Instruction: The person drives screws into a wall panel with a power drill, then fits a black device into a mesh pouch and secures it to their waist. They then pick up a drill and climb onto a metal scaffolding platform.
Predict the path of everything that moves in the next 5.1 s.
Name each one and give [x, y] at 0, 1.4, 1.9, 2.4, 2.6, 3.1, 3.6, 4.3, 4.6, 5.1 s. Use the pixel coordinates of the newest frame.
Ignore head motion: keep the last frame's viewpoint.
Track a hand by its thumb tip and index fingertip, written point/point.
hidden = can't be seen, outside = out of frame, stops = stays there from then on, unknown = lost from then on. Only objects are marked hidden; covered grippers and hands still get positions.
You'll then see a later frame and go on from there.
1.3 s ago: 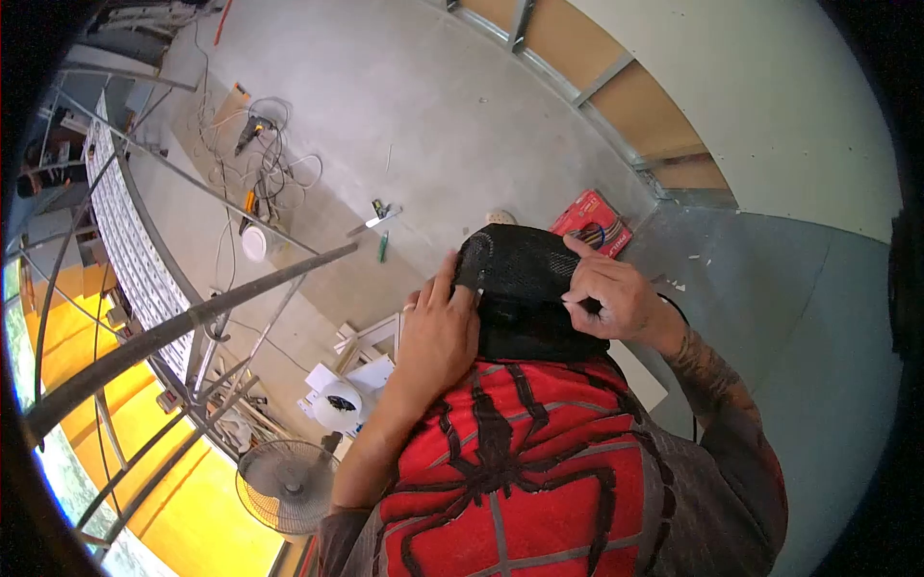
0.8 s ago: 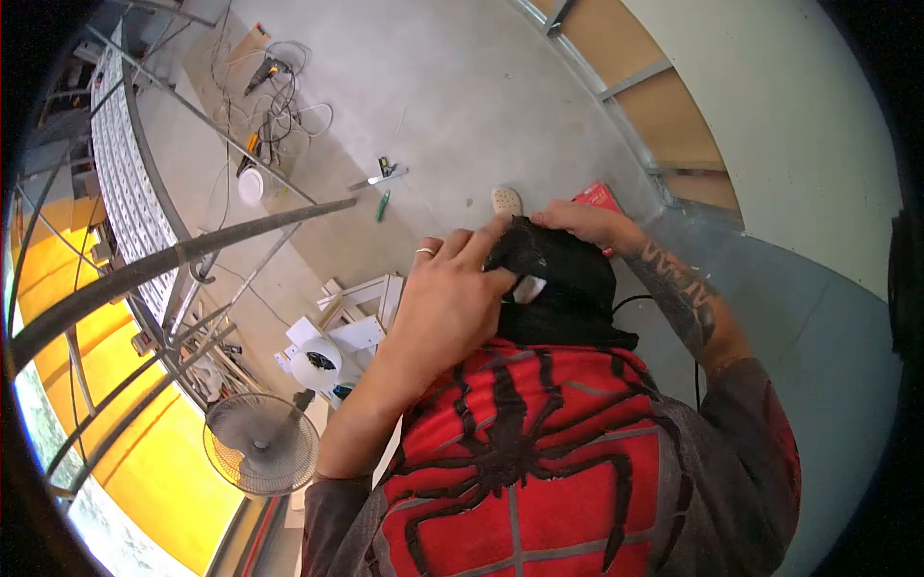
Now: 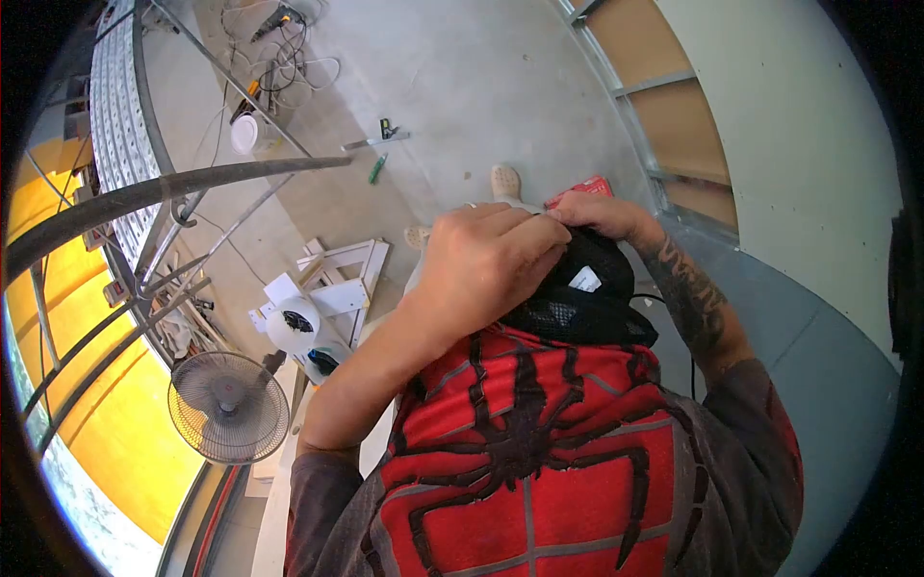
black electronic device with white cables: [580, 283] [580, 283] [630, 299] [638, 238] [686, 181] [704, 191] [721, 204] [761, 256] [766, 265] [732, 239]
black mesh pouch: [577, 296] [627, 280] [634, 284] [617, 308] stops
left hand: [551, 247]/[554, 238] [559, 266]/[565, 248] [560, 292]/[628, 247] [604, 268]/[627, 200] [666, 189]/[657, 125] [734, 126]/[697, 131] [764, 143]/[715, 148] [720, 251]/[716, 213] [711, 356]/[734, 257] [645, 260]/[652, 241]
right hand: [550, 218]/[545, 244] [549, 257]/[542, 266] [565, 207]/[539, 219] [680, 234]/[625, 194] [702, 282]/[678, 179] [712, 205]/[696, 169] [770, 209]/[718, 179] [779, 249]/[729, 180] [793, 261]/[753, 191] [701, 323]/[771, 212]

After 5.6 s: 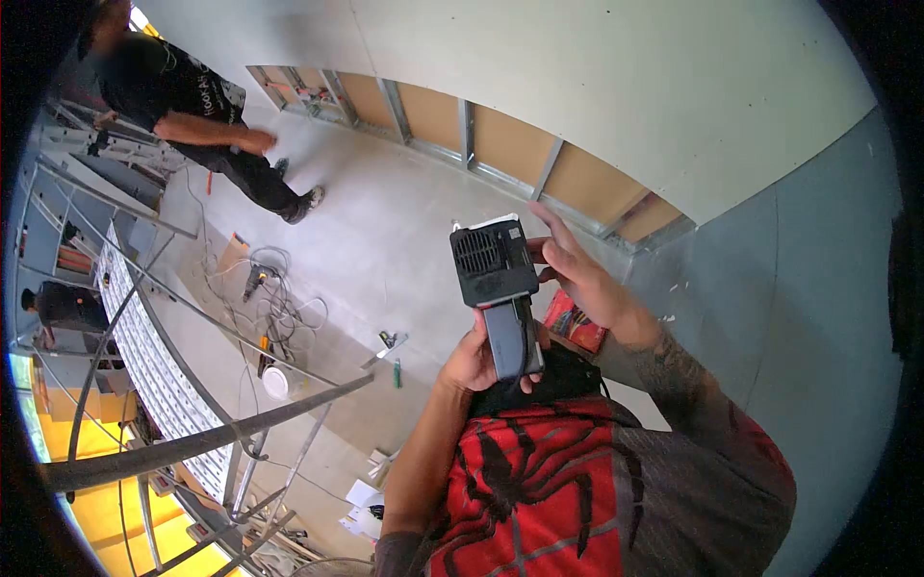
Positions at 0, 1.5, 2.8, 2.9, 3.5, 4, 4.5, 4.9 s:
black electronic device with white cables: [500, 288] [508, 235] [494, 233] [495, 235] [499, 249] [499, 263] [502, 278] [507, 268]
left hand: [467, 313]/[535, 318] [458, 271]/[508, 274] [472, 275]/[454, 210] [472, 275]/[455, 210] [472, 282]/[459, 217] [456, 306]/[452, 250] [453, 313]/[445, 277] [477, 323]/[456, 278]
right hand: [552, 243]/[529, 214] [521, 257]/[504, 233] [505, 265]/[508, 217] [506, 264]/[506, 217] [509, 260]/[503, 218] [517, 269]/[505, 249] [516, 271]/[510, 280] [524, 267]/[517, 266]

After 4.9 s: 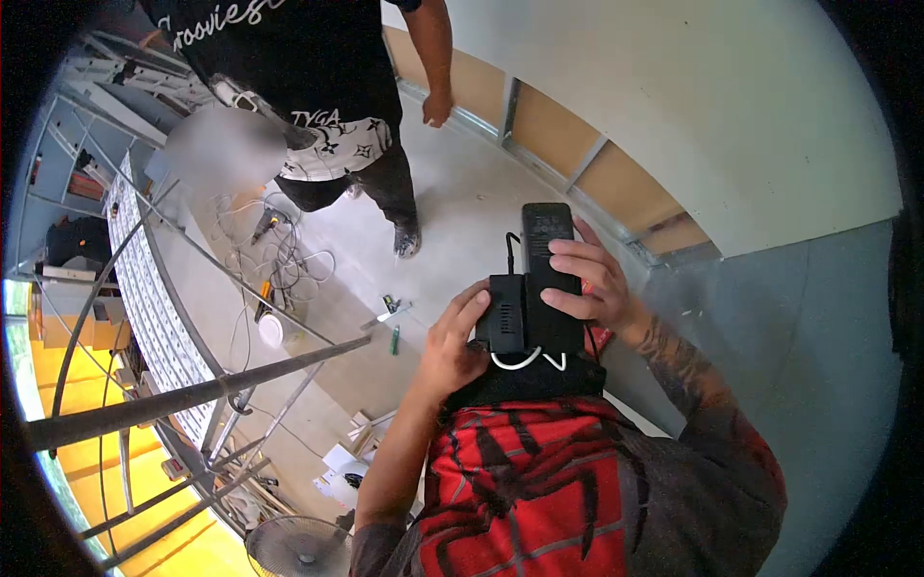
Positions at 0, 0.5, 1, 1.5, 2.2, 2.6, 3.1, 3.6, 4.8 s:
black electronic device with white cables: [537, 291] [524, 303] [525, 300] [543, 297] [580, 243] [582, 250] [610, 251] [597, 303] [510, 356]
left hand: [492, 336]/[483, 294] [495, 354]/[467, 305] [494, 348]/[470, 300] [509, 331]/[487, 260] [548, 254]/[541, 245] [566, 247]/[577, 245] [610, 263]/[592, 219] [491, 335]/[486, 326] [471, 397]/[473, 384]
right hand: [553, 293]/[550, 296] [534, 322]/[528, 325] [540, 310]/[527, 319] [569, 307]/[554, 244] [604, 234]/[576, 231] [608, 237]/[579, 238] [633, 244]/[612, 218] [625, 281]/[609, 263] [504, 340]/[495, 345]

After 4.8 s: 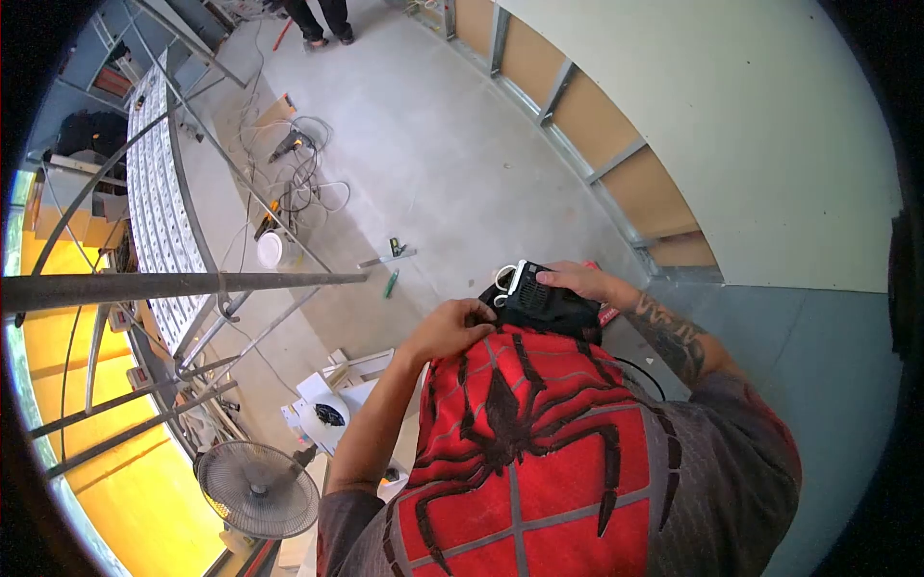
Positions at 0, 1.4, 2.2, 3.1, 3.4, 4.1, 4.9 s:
black electronic device with white cables: [537, 296] [509, 321] hidden [583, 318] [583, 318] [583, 318] hidden
black mesh pouch: [541, 314] [518, 324] [500, 320] [539, 328] [549, 334] [570, 326] [556, 321]
left hand: [492, 327]/[495, 316] [484, 296]/[488, 294] [487, 298]/[484, 292] [501, 305]/[503, 299] [508, 305]/[510, 297] [524, 301]/[527, 293] [608, 328]/[594, 311]
right hand: [537, 276]/[521, 284] [549, 327]/[520, 293] [519, 330]/[520, 303] [579, 305]/[570, 297] [567, 308]/[568, 300] [601, 304]/[603, 294] [617, 307]/[608, 296]

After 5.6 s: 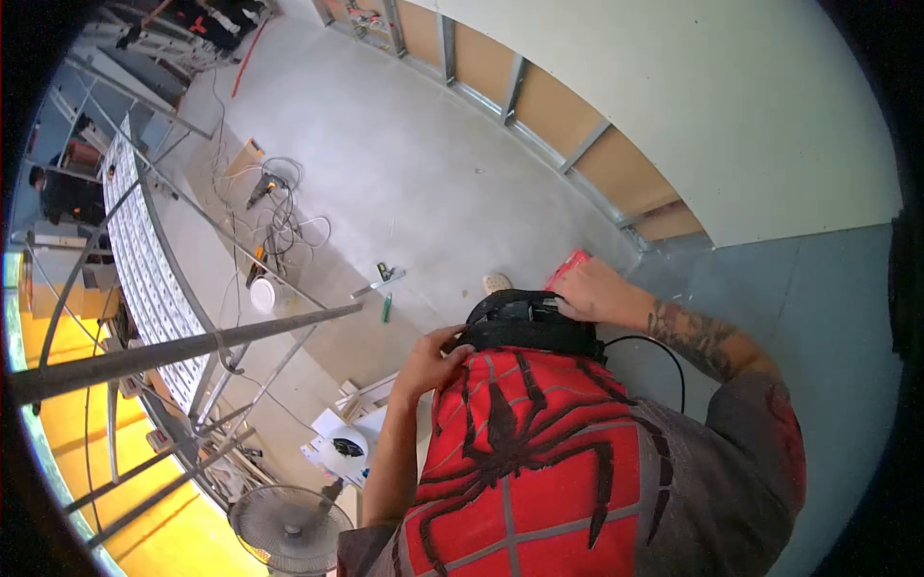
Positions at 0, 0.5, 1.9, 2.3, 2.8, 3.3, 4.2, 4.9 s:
black mesh pouch: [527, 325] [519, 330] [508, 346] [509, 356] hidden hidden hidden hidden
left hand: [468, 348]/[465, 337] [446, 347]/[440, 351] [460, 308]/[457, 298] [402, 404]/[401, 402] [500, 497]/[503, 486] [478, 476]/[480, 465] [116, 358]/[113, 391] [115, 365]/[119, 386]
right hand: [568, 303]/[571, 296] [569, 304]/[570, 295] [534, 277]/[525, 252] [481, 355]/[499, 336] [552, 325]/[561, 321] [583, 312]/[587, 314] [458, 167]/[461, 171] [289, 131]/[296, 136]

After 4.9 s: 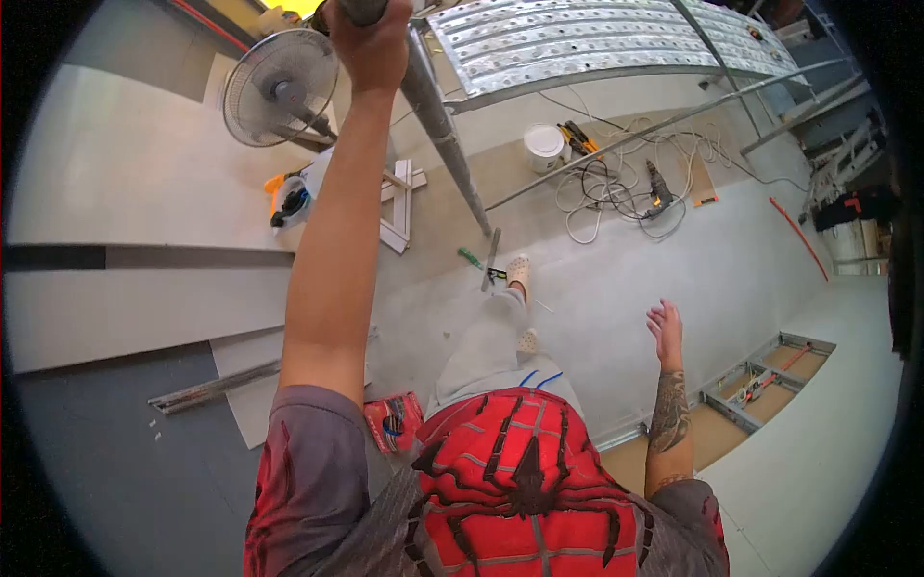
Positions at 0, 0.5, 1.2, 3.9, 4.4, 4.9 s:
left hand: outside outside [383, 158]/[357, 112] unknown
right hand: [665, 307]/[658, 305] [601, 343]/[595, 345] [403, 87]/[451, 41] unknown

